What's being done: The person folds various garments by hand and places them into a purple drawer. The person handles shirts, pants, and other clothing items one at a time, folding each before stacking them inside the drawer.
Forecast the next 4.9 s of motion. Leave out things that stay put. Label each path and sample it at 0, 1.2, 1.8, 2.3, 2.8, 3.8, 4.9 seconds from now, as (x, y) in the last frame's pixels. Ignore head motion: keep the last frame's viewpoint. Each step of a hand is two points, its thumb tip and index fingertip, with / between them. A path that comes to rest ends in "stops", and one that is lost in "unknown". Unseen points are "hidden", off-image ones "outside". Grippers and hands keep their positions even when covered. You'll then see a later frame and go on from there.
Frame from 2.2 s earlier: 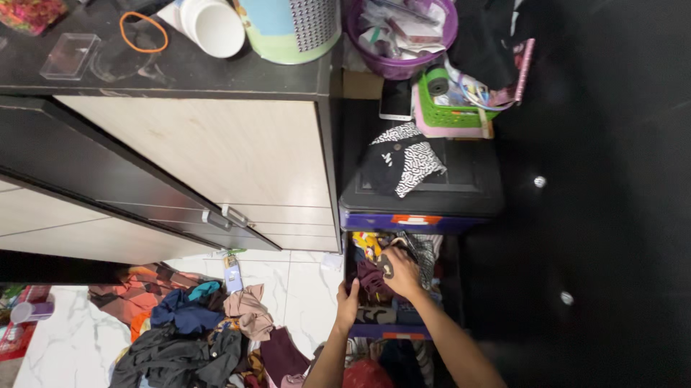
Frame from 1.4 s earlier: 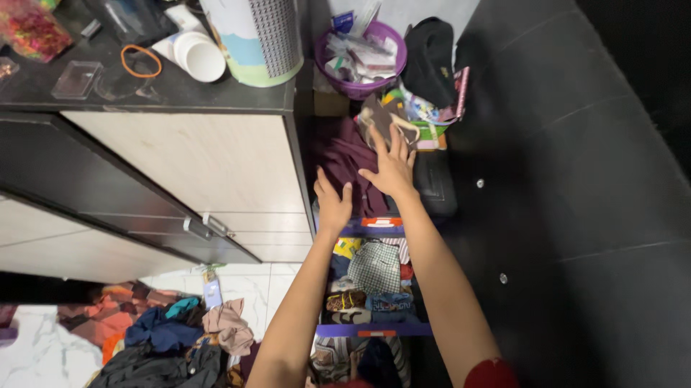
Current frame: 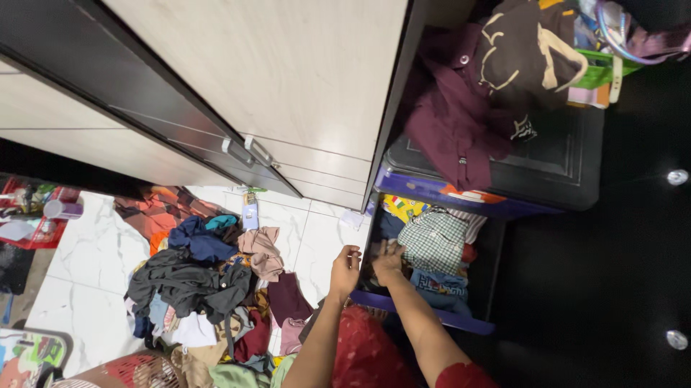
cream, yellow and brown batik clothes bunch: (375, 267) (473, 240) (565, 83) (574, 115) stops
green checked, blue and red clothes bunch: (436, 250) (436, 250) (436, 250) (436, 250) (438, 244) (418, 243) (548, 177)
left hand: (355, 255)/(358, 250) (402, 211)/(407, 209) (412, 204)/(417, 200) (400, 220)/(404, 217) (394, 235)/(398, 234) (408, 247)/(394, 246) (536, 237)/(542, 203)
right hand: (382, 278)/(375, 258) (506, 253)/(520, 232) (580, 91)/(638, 115) (547, 225)/(569, 227) (446, 245)/(473, 252) (430, 256)/(435, 250) (621, 223)/(667, 197)

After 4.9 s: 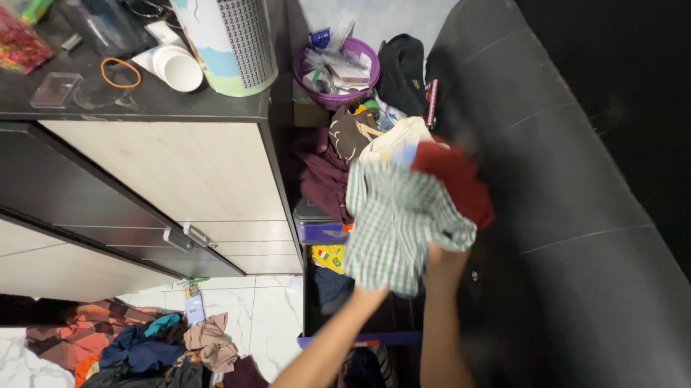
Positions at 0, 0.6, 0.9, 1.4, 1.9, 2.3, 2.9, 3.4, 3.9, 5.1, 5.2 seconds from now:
green checked, blue and red clothes bunch: (408, 218) (398, 106) (392, 111) stops
yellow flag-print and navy clothes bunch: (329, 267) (329, 267) (329, 267) (329, 267) (329, 263) (326, 265) (338, 296) (366, 230) (304, 131) (311, 139) (311, 139)
left hand: (394, 259)/(389, 236) (366, 144)/(357, 109) (318, 146)/(308, 123) (320, 233)/(305, 220) (315, 290)/(297, 279) (317, 292)/(299, 284) (318, 309)/(300, 300) (337, 248)/(316, 229) (314, 193)/(284, 175) (329, 314)/(297, 296) (331, 314)/(297, 296)
right hand: (430, 238)/(445, 218) (409, 138)/(426, 129) (425, 152)/(438, 143) (373, 262)/(382, 255) (336, 258)/(349, 257) (339, 253)/(338, 255) (350, 289)/(352, 286) (389, 233)/(398, 214) (307, 118)/(339, 105) (370, 261)/(376, 263) (373, 259)/(372, 260)

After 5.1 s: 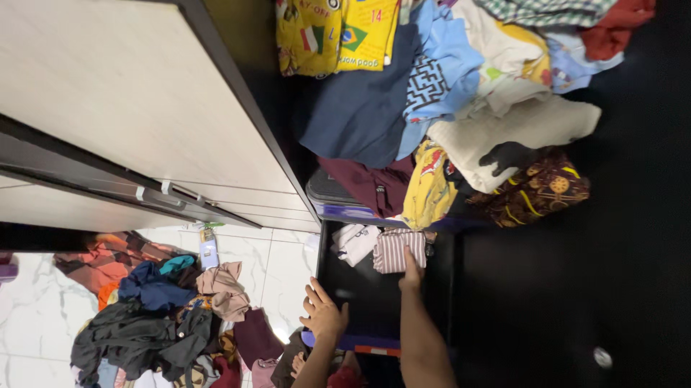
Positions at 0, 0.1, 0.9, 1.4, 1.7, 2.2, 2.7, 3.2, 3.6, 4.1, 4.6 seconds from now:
pink striped, white and black clothes bunch: (398, 251) (397, 250) (348, 246) (365, 281) (389, 274) (374, 301) (460, 210) (494, 35) (496, 60) stops
yellow and brown tiger-print garment: hidden hidden (402, 248) (390, 242) (379, 236) (358, 264) (373, 299) (373, 299) (373, 299) (366, 271) (354, 239)
left hand: (347, 305)/(310, 278) (350, 307)/(310, 279) (357, 309)/(310, 279) (353, 317)/(309, 279) (354, 317)/(310, 282) (343, 320)/(312, 295) (370, 246)/(333, 224) (364, 220)/(322, 192) (335, 265)/(311, 242) (333, 276)/(313, 256) (337, 271)/(309, 251)
right hand: (408, 245)/(413, 246) (411, 242)/(409, 240) (352, 237)/(362, 232) (364, 275)/(399, 258) (382, 268)/(397, 249) (375, 293)/(390, 269) (487, 221)/(493, 207) (482, 44)/outside (409, 249)/(412, 249) (360, 274)/(362, 255) (352, 229)/(353, 221)

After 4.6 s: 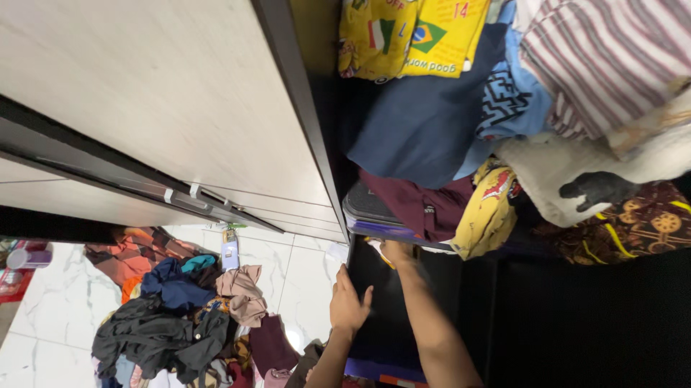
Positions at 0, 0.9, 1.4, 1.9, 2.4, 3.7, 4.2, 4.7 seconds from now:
yellow and brown tiger-print garment: (384, 252) (381, 316) (392, 318) (336, 373) outside outside outside outside
left hand: (369, 287)/(339, 263) (356, 290)/(338, 265) (365, 345)/(343, 314) (334, 349)/(342, 342) (285, 342)/(289, 323) outside/(248, 353) outside/(256, 370) outside/(261, 376)
right hand: (383, 241)/(384, 233) (360, 315)/(369, 277) (399, 321)/(411, 308) (371, 370)/(361, 348) outside/(355, 365) outside outside outside

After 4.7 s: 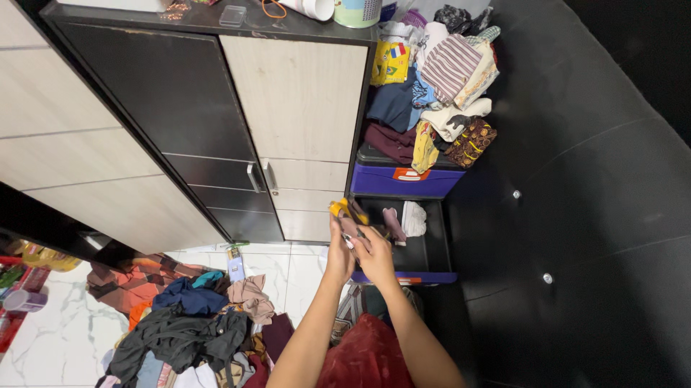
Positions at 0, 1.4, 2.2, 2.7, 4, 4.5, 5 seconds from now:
yellow and brown tiger-print garment: (348, 220) (353, 263) (374, 252) (371, 256) hidden hidden hidden
small grey garment: hidden (372, 247) (372, 247) (372, 247) (373, 228) stops
left hand: (331, 224)/(338, 210) (352, 247)/(353, 242) (374, 270)/(358, 246) (372, 255)/(356, 239) (362, 222)/(378, 219) (342, 226)/(366, 215) (358, 222)/(375, 217)
right hand: (353, 238)/(356, 224) (361, 275)/(361, 251) (379, 252)/(378, 247) (375, 255)/(374, 248) (389, 226)/(391, 223) (384, 237)/(391, 230) (384, 243)/(389, 232)

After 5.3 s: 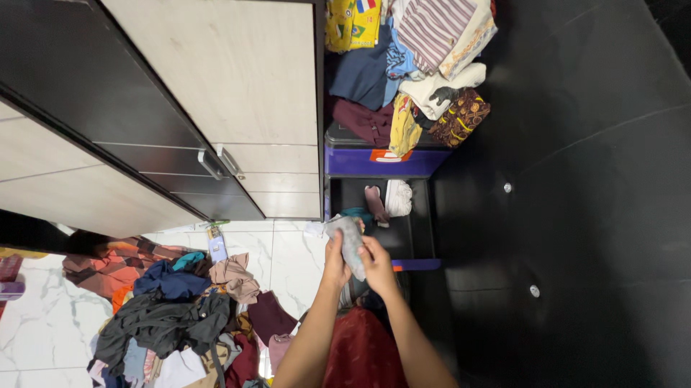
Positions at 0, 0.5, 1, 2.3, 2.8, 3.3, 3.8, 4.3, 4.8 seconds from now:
small grey garment: (349, 244) (347, 277) (354, 238) (364, 245) (364, 245) (364, 245) (364, 245) (364, 245) hidden
small teal garment: (358, 217) (358, 217) (358, 217) (345, 219) (358, 214) (362, 205) (368, 192) stops
small dusty pink garment: (376, 205) (376, 205) (376, 205) (376, 205) (368, 199) (349, 224) (353, 226) (353, 219) (349, 204)
small folded white garment: (398, 197) (398, 197) (398, 197) (398, 197) (398, 197) (398, 197) (395, 195) (391, 200) (368, 227)
left hand: (336, 231)/(351, 223) (349, 262)/(349, 259) (344, 258)/(341, 250) (357, 256)/(349, 246) (360, 256)/(351, 237) (351, 244)/(348, 234) (357, 246)/(352, 222) (359, 234)/(350, 221) (369, 218)/(370, 218)
right hand: (357, 248)/(356, 239) (350, 283)/(347, 275) (370, 242)/(364, 230) (352, 244)/(346, 238) (363, 218)/(364, 198) (352, 231)/(347, 226) (383, 206)/(396, 187) (396, 209)/(398, 197) (381, 228)/(380, 220)

